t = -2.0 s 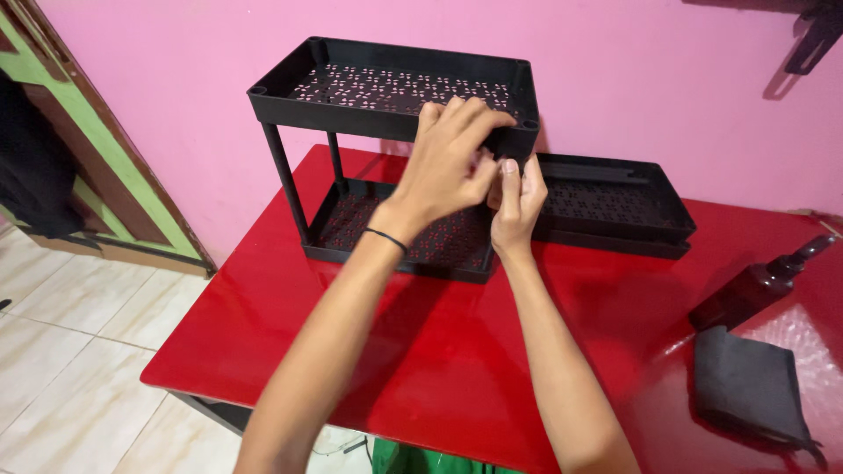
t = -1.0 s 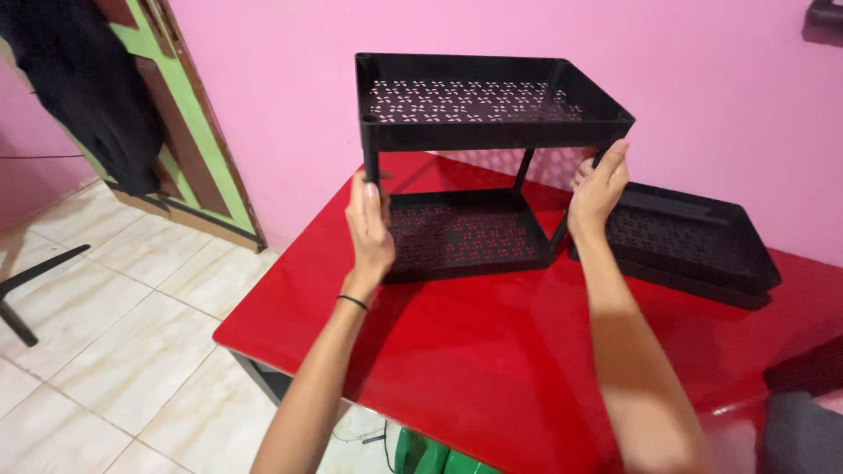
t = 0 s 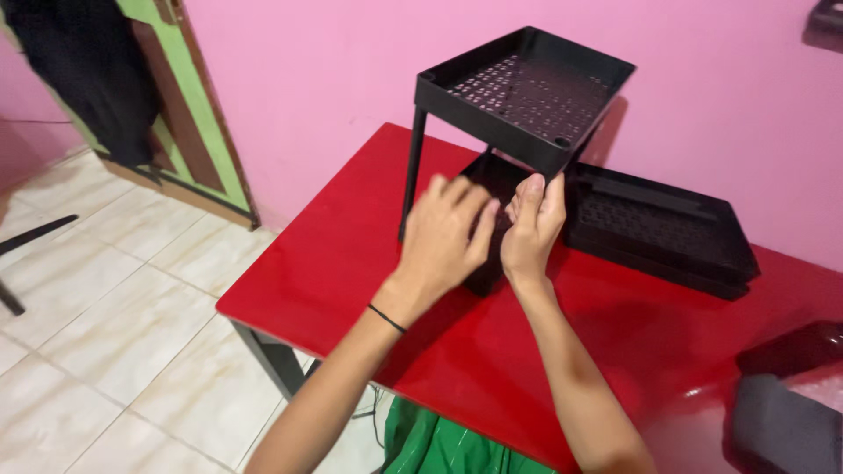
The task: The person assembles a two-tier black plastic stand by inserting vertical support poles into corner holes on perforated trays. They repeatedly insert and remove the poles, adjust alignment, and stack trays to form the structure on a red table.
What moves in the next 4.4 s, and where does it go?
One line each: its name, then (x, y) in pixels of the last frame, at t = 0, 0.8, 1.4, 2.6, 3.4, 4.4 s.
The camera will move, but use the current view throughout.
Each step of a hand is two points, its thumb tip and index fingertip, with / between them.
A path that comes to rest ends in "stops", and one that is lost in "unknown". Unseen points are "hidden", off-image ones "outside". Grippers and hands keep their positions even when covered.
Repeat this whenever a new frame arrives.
two-tier black plastic stand: (511, 151) (494, 153) (493, 147) (492, 150) (495, 151) (494, 160)
left hand: (489, 218)/(482, 213) (546, 165)/(608, 116) (547, 170)/(599, 130) (543, 163)/(600, 128) (563, 164)/(605, 117) (417, 138)/(386, 102)
right hand: (538, 177)/(521, 174) (579, 170)/(560, 149) (579, 167)/(557, 152) (581, 167)/(553, 175) (590, 163)/(560, 189) (567, 170)/(564, 162)

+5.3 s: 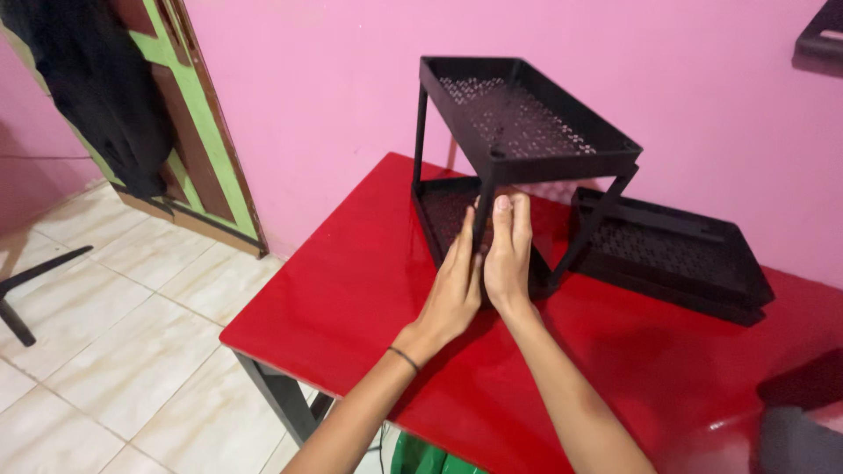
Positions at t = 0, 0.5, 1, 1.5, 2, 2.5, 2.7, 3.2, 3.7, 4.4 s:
two-tier black plastic stand: (511, 171) (522, 168) (509, 166) (497, 168) (494, 168) (494, 165) (490, 166) (486, 166) (493, 168) (497, 166)
left hand: (476, 257)/(467, 206) (493, 181)/(514, 137) (488, 179)/(509, 135) (497, 186)/(513, 135) (499, 187)/(511, 135) (499, 186)/(510, 135) (487, 204)/(492, 147) (520, 351)/(539, 296) (514, 209)/(540, 149) (503, 184)/(522, 117)
right hand: (505, 200)/(489, 205) (507, 191)/(502, 160) (505, 189)/(485, 177) (510, 191)/(488, 201) (509, 190)/(487, 196) (509, 187)/(486, 187) (511, 190)/(487, 190) (504, 189)/(483, 202) (512, 188)/(489, 193) (515, 187)/(492, 203)

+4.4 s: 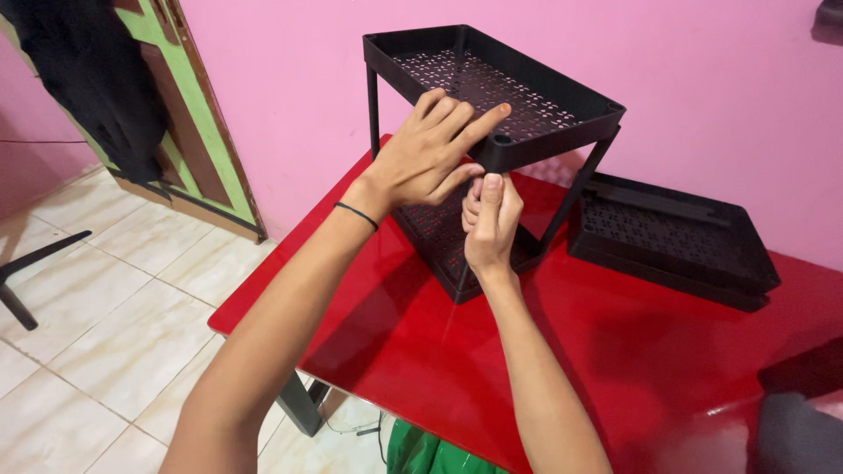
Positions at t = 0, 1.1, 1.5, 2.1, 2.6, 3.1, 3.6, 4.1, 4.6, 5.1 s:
two-tier black plastic stand: (481, 155) (484, 148) (483, 152) (482, 150) (479, 154) (474, 155) (468, 152) (465, 152) (454, 151) (455, 151)
left hand: (486, 173)/(504, 105) (498, 151)/(517, 88) (496, 164)/(512, 101) (385, 130)/(353, 104) (382, 144)/(368, 124) (374, 154)/(364, 134) (371, 156)/(354, 132) (369, 159)/(351, 136) (360, 169)/(339, 145) (350, 194)/(347, 180)
right hand: (498, 177)/(476, 193) (506, 173)/(483, 198) (505, 174)/(483, 200) (508, 175)/(486, 201) (509, 176)/(485, 201) (511, 174)/(489, 200) (513, 172)/(490, 198) (515, 171)/(490, 195) (535, 162)/(513, 186) (597, 130)/(567, 160)

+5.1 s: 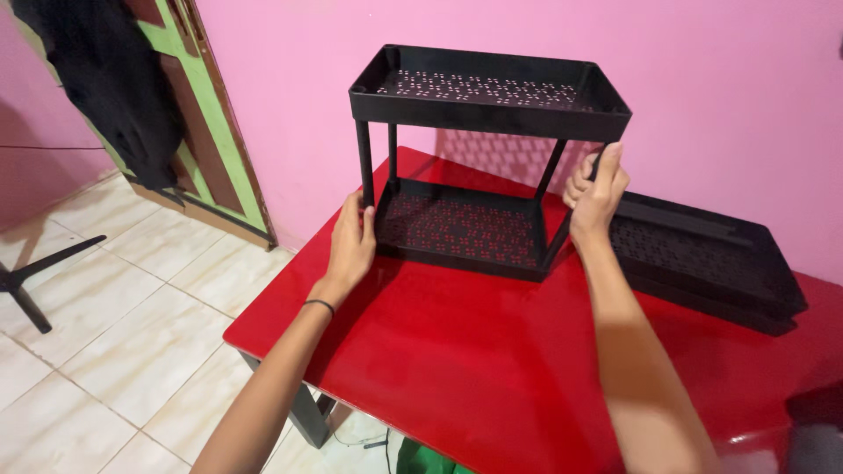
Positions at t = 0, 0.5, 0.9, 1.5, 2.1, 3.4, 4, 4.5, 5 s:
two-tier black plastic stand: (477, 165) (481, 166) (498, 169) (528, 178) (521, 175) (513, 178) stops
left hand: (370, 207)/(367, 193) (403, 261)/(395, 252) (480, 276)/(463, 271) (568, 226)/(620, 183) (572, 188)/(619, 136) (574, 193)/(607, 158) (576, 191)/(607, 156) (575, 188)/(608, 155) (578, 184)/(603, 154)
right hand: (623, 145)/(590, 174) (617, 136)/(586, 154) (543, 190)/(525, 178) (593, 207)/(592, 190) (593, 198)/(573, 191) (595, 195)/(572, 190) (597, 194)/(573, 191) (595, 194)/(573, 183) (593, 196)/(571, 179)

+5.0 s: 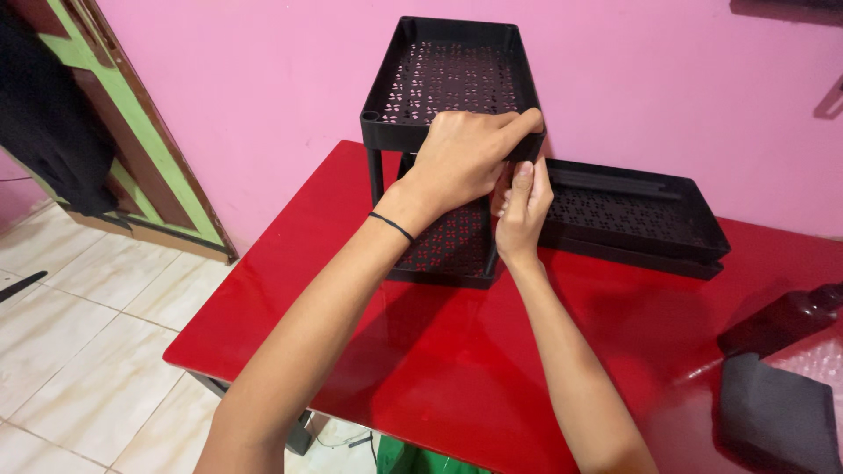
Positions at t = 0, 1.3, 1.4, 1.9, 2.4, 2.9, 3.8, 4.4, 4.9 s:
right hand: (528, 163)/(508, 150) (529, 160)/(524, 126) (528, 161)/(523, 127) (528, 162)/(516, 133) (528, 165)/(519, 133) (520, 161)/(523, 133) (521, 160)/(516, 144) (519, 158)/(511, 144) (518, 153)/(508, 168)

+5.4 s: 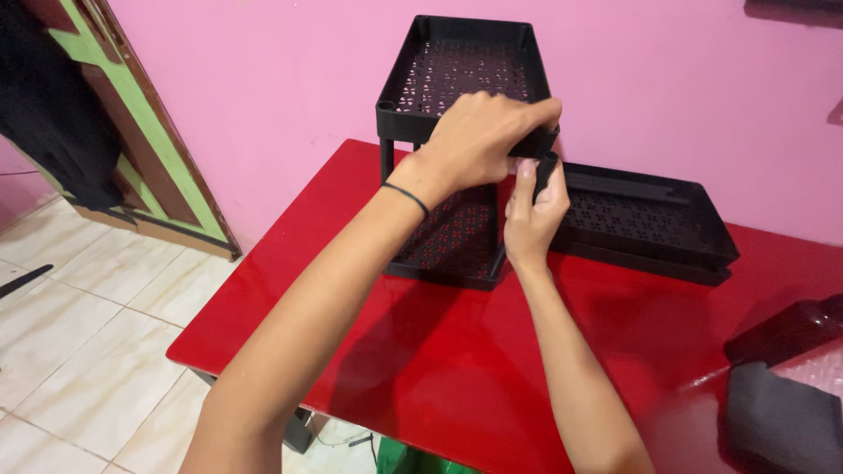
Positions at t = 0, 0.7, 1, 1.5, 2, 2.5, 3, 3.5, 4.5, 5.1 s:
two-tier black plastic stand: (460, 151) (458, 157) (462, 159) (458, 157) (454, 157) (437, 165) (426, 164) (409, 165) stops
left hand: (526, 158)/(552, 113) (397, 158)/(376, 134) (396, 145)/(400, 145) (394, 160)/(399, 159) (406, 168)/(404, 161) (482, 252)/(461, 198) (508, 212)/(506, 170) (518, 158)/(500, 140) (498, 163)/(503, 137) (521, 174)/(515, 131)
right hand: (527, 166)/(521, 166) (526, 169)/(525, 175) (529, 174)/(528, 184) (529, 160)/(531, 153) (528, 149)/(531, 139) (534, 188)/(542, 174) (545, 196)/(518, 194) (542, 181)/(513, 181) (549, 168)/(530, 166) (553, 168)/(530, 175)

